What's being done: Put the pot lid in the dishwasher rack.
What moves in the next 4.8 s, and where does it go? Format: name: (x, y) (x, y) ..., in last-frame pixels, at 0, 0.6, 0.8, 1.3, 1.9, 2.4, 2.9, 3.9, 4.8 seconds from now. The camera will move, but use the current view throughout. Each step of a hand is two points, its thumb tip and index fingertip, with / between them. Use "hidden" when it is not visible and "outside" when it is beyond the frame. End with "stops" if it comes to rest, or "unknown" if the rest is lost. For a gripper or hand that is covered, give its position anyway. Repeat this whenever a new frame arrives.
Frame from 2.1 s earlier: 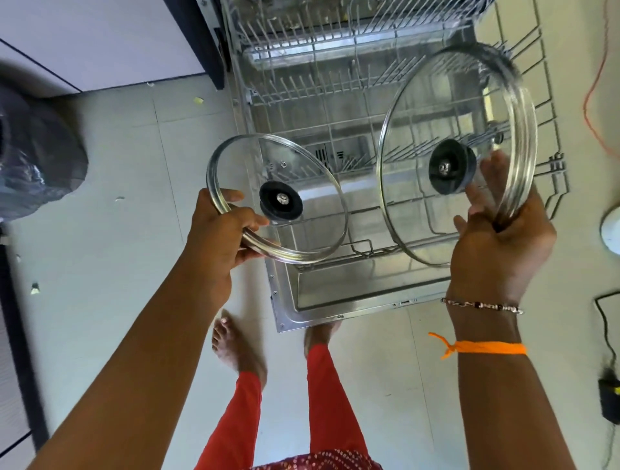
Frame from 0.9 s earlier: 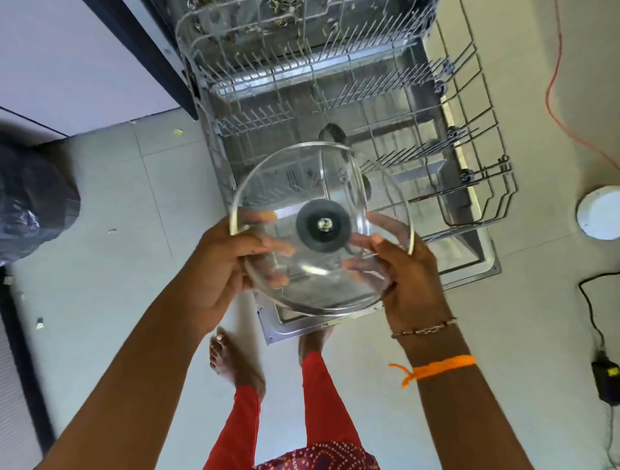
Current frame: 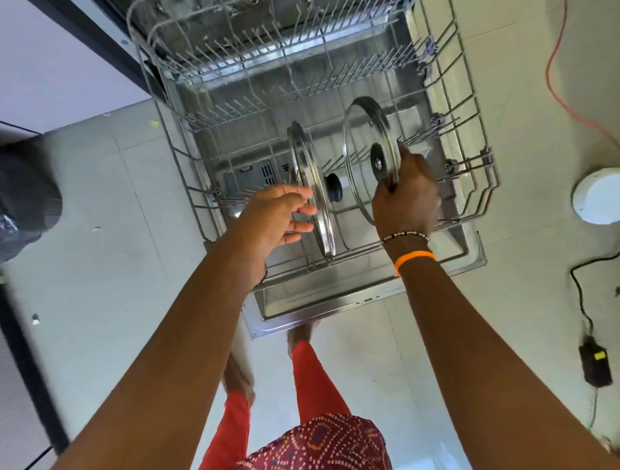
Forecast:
smaller glass lid with black knob: (372, 161) (360, 185) (358, 177) (361, 186) stops
left hand: (300, 196)/(317, 191) (311, 190)/(323, 190) (310, 193)/(324, 194) (239, 202)/(257, 199) unknown
right hand: (390, 176)/(399, 139) (373, 186)/(382, 165) (366, 169)/(380, 142) (287, 212)/(274, 210) outside unknown

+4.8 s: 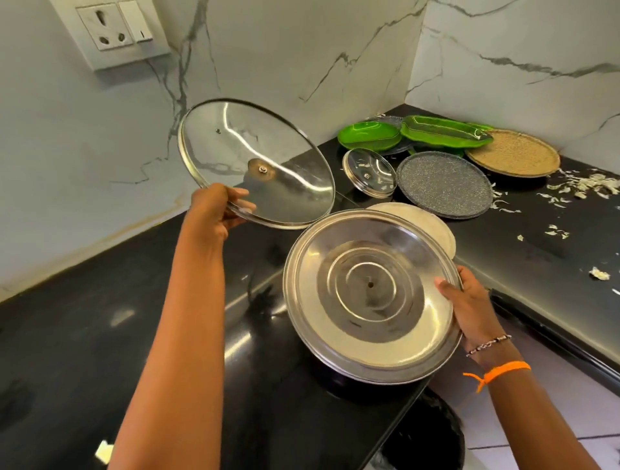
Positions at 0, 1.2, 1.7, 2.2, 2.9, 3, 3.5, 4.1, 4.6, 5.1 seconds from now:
stainless steel lid: (372, 293) outside hidden hidden hidden hidden outside outside stops
large glass lid with blue knob: (258, 165) outside hidden hidden hidden hidden hidden hidden hidden hidden
left hand: (234, 198)/(249, 193) outside unknown
right hand: (435, 278)/(435, 270) outside unknown

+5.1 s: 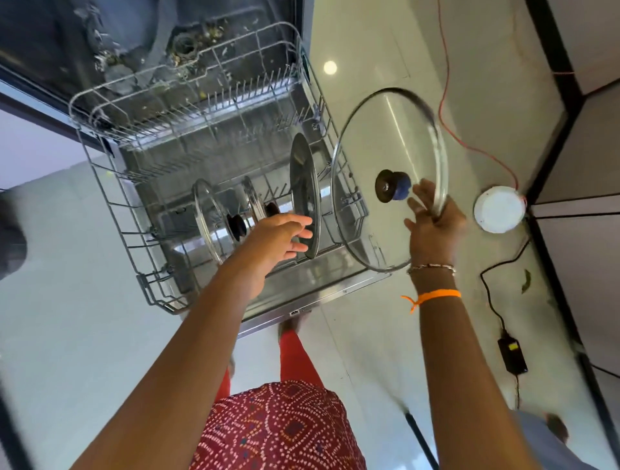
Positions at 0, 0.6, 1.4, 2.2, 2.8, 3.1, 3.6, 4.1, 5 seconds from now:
large glass lid with blue knob: (389, 181) (357, 182) (345, 172) (350, 171) stops
left hand: (298, 222)/(316, 219) (281, 214)/(297, 211) (289, 211)/(303, 207) outside unknown
right hand: (417, 207)/(417, 180) (383, 213)/(387, 173) (370, 197)/(373, 159) (52, 270)/(32, 268) unknown

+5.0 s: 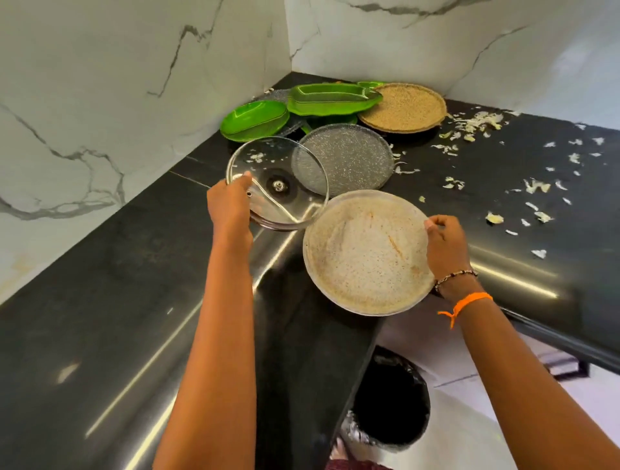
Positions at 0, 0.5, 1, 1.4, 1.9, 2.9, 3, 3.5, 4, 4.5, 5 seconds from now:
smallest glass lid with black knob: (278, 183) (581, 368) outside outside outside outside outside outside outside outside outside
cream speckled plate: (370, 253) outside outside outside outside outside outside outside stops
left hand: (249, 177)/(253, 177) (565, 328)/(580, 351) outside outside outside outside outside outside outside outside outside
right hand: (432, 220)/(428, 220) outside outside outside outside outside outside outside outside outside outside

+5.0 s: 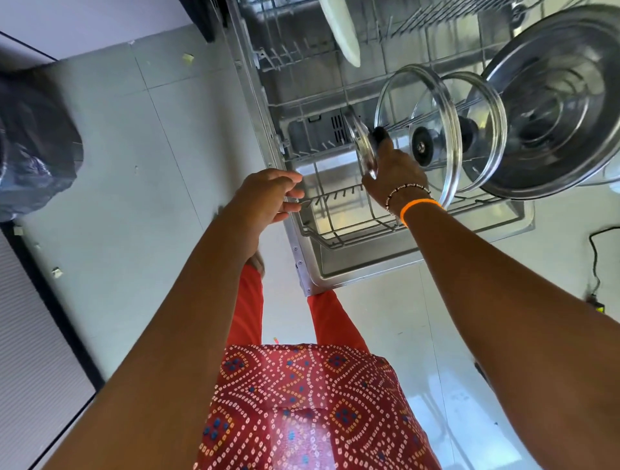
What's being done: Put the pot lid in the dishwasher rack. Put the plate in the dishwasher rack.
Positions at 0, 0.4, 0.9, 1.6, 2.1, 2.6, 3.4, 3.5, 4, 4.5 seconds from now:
left hand: (289, 179)/(304, 177) (293, 188)/(309, 186) (277, 192)/(293, 191) unknown
right hand: (365, 172)/(385, 131) (369, 181)/(390, 166) (341, 169)/(347, 172) unknown

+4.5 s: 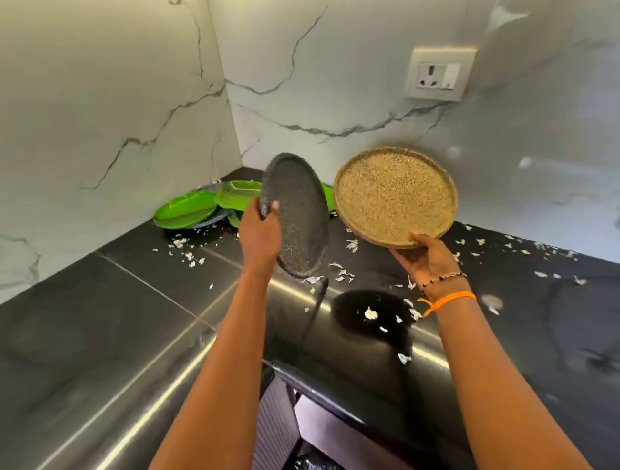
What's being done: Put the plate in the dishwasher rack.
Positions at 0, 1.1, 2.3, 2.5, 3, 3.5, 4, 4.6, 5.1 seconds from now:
grey speckled plate: (294, 215) (418, 414) outside outside outside outside outside outside outside
tan speckled plate: (395, 197) outside hidden hidden outside outside outside outside outside
left hand: (273, 202)/(272, 199) (394, 396)/(383, 412) outside outside outside outside outside outside outside
right hand: (409, 235)/(409, 227) outside unknown

